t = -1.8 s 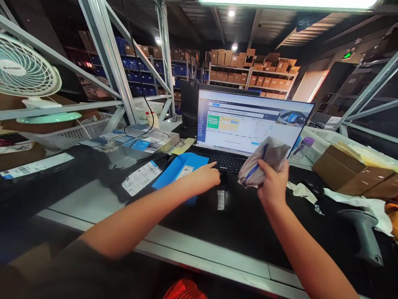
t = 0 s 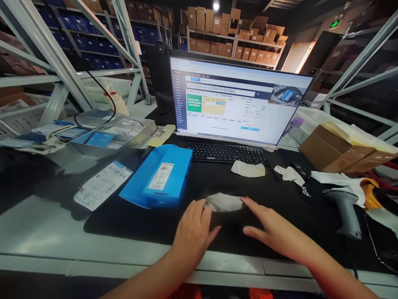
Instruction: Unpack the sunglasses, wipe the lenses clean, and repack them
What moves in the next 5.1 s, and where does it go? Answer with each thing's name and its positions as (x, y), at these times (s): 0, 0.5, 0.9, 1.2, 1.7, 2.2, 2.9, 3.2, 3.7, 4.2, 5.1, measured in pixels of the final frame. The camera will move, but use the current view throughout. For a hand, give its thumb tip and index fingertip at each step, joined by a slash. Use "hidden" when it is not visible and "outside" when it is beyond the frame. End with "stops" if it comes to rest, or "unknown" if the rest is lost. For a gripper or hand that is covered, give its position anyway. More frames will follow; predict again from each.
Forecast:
grey fabric sunglasses pouch: (224, 208) (229, 206) (235, 198) (241, 196) (237, 197) stops
yellow sunglasses lens: (249, 169) (249, 169) (249, 169) (253, 170) (243, 162) (238, 160) (239, 163) (262, 153) (270, 156) (256, 174) (239, 166)
white lens sleeve: (248, 169) (248, 169) (248, 169) (249, 170) (234, 163) (231, 161) (230, 164) (222, 162) (227, 176) stops
small pale cleaning cloth: (289, 174) (289, 174) (289, 174) (289, 174) (289, 174) (289, 174) (289, 174) (289, 174) (289, 174) (289, 174) (281, 169)
left hand: (214, 221)/(211, 210) (213, 220)/(217, 210) (221, 212)/(221, 200) (227, 207)/(228, 178) (231, 161)/(230, 157) (222, 158)/(224, 156) (223, 157)/(225, 155) (207, 162)/(213, 162) (237, 172)/(230, 144) (250, 187)/(251, 163) (236, 168)/(232, 159)
right hand: (243, 229)/(240, 197) (229, 221)/(230, 193) (267, 166)/(272, 172) (262, 164)/(266, 170) (260, 158)/(258, 160) (255, 156)/(248, 156) (255, 165)/(252, 168) (276, 153)/(272, 155) (279, 160)/(283, 152) (276, 175)/(283, 168) (286, 161)/(288, 158)

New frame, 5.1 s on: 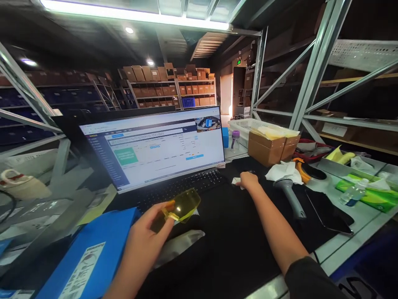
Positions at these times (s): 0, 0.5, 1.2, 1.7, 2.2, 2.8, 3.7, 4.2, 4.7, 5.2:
yellow sunglasses lens: (180, 208) (181, 202) (167, 195) (153, 197) (176, 200) (178, 199) (174, 201) (176, 212) (175, 233) (188, 243)
small pale cleaning cloth: (238, 181) (244, 183) (201, 192) (168, 214) (175, 214) (175, 214) (168, 220) (192, 198) (204, 225) (185, 229)
left hand: (172, 216)/(171, 204) (169, 211)/(172, 197) (156, 209)/(158, 194) (148, 210)/(149, 195) (170, 219)/(167, 201) (169, 222)/(168, 204) (164, 218)/(163, 198) (167, 222)/(175, 199) (160, 231)/(168, 210) (179, 234)/(179, 232)
right hand: (235, 174)/(237, 170) (239, 166)/(240, 164) (212, 171)/(208, 174) (173, 204)/(174, 213) (171, 209)/(199, 210) (173, 208)/(201, 210) (169, 214)/(193, 225) (185, 196)/(212, 194) (200, 233)/(214, 218) (184, 232)/(195, 225)

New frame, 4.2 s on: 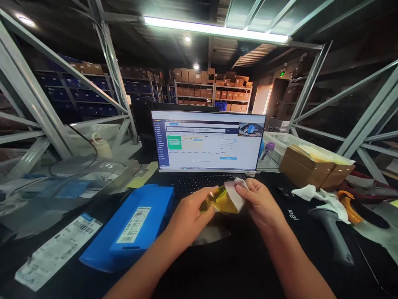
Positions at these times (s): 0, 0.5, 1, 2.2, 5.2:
yellow sunglasses lens: (221, 200) (218, 219) (226, 233) (229, 239) (282, 234)
small pale cleaning cloth: (236, 193) (243, 222) (225, 219) (220, 225) (267, 199)
left hand: (211, 206)/(220, 189) (206, 212)/(215, 196) (217, 221)/(217, 219) (220, 223)/(222, 218) (286, 230)/(290, 233)
right hand: (237, 188)/(256, 196) (240, 228)/(258, 218) (223, 222)/(236, 218) (226, 224)/(242, 217) (389, 242)/outside

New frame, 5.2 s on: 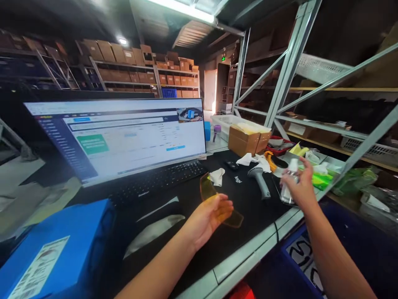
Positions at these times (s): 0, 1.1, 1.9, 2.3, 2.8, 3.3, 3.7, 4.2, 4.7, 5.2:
yellow sunglasses lens: (219, 203) (212, 198) (215, 207) (225, 205) (218, 200) (226, 209) (228, 213) (229, 212) (223, 204) (203, 194)
small clear spray bottle: (289, 183) (238, 225) (240, 209) (243, 224) (281, 203) (317, 174) (303, 176) stops
white tissue: (254, 161) (254, 161) (254, 161) (254, 161) (254, 161) (254, 161) (251, 159) (241, 159) (232, 155) (181, 187)
left hand: (220, 198)/(226, 199) (218, 199)/(223, 197) (223, 203)/(222, 209) (220, 212)/(217, 209) (223, 207)/(220, 206) (218, 212)/(221, 207) (218, 214)/(223, 211) (216, 216)/(223, 210) (209, 205)/(217, 196) (173, 193)/(178, 192)
right hand: (281, 179)/(294, 163) (240, 239)/(226, 212) (242, 215)/(232, 194) (247, 234)/(233, 214) (276, 195)/(289, 176) (299, 170)/(317, 160) (258, 167)/(259, 163) (240, 162)/(239, 158) (241, 156)/(235, 154) (193, 211)/(174, 196)

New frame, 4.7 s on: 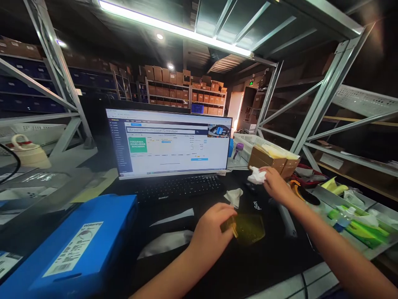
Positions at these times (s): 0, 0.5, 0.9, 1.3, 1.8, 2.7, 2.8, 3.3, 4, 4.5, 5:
yellow sunglasses lens: (246, 228) (225, 212) (211, 200) (217, 196) (226, 208) (231, 212) (225, 214) (225, 215) (224, 219) (220, 234) (215, 233)
white tissue: (256, 175) (208, 200) (221, 196) (240, 195) (229, 210) (241, 203) (229, 213) (227, 210) (248, 197) (229, 235) (213, 238)
left hand: (230, 225)/(240, 218) (197, 203)/(201, 202) (201, 203)/(208, 193) (201, 204)/(206, 188) (210, 210)/(216, 199) (210, 214)/(217, 200) (208, 213)/(214, 199) (207, 215)/(215, 203) (207, 209)/(218, 204) (211, 215)/(219, 217) (211, 215)/(216, 216)
right hand: (266, 179)/(259, 175) (215, 227)/(201, 206) (225, 205)/(218, 195) (240, 195)/(242, 185) (228, 227)/(221, 206) (236, 214)/(234, 205) (229, 218)/(228, 212) (229, 218)/(227, 209) (256, 203)/(253, 196) (242, 228)/(231, 221) (221, 234)/(232, 227)

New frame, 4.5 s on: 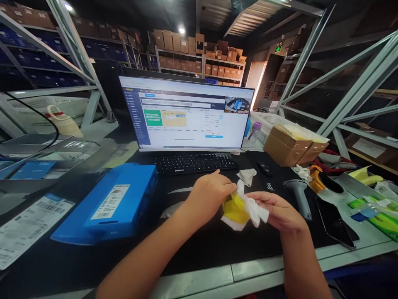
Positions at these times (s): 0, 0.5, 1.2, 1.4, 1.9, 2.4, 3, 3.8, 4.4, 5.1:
yellow sunglasses lens: (235, 207) (229, 205) (239, 178) (240, 177) (245, 182) (246, 182) (244, 177) (246, 178) (248, 179) (249, 176)
white tissue: (246, 209) (233, 208) (247, 191) (244, 196) (242, 198) (245, 199) (245, 197) (245, 199) (249, 190) (252, 188)
left hand: (226, 189)/(234, 192) (226, 189)/(231, 190) (235, 204)/(234, 178) (235, 198)/(236, 178) (236, 202)/(240, 181) (232, 202)/(244, 183) (238, 201)/(245, 183) (232, 200)/(244, 183) (235, 206)/(242, 188) (235, 193)/(239, 190)
right hand: (258, 204)/(246, 197) (236, 207)/(247, 202) (241, 191)/(253, 197) (236, 193)/(249, 200) (236, 197)/(256, 210) (240, 196)/(259, 211) (240, 194)/(258, 206) (242, 196)/(261, 207) (243, 192)/(260, 207) (247, 191)/(261, 206)

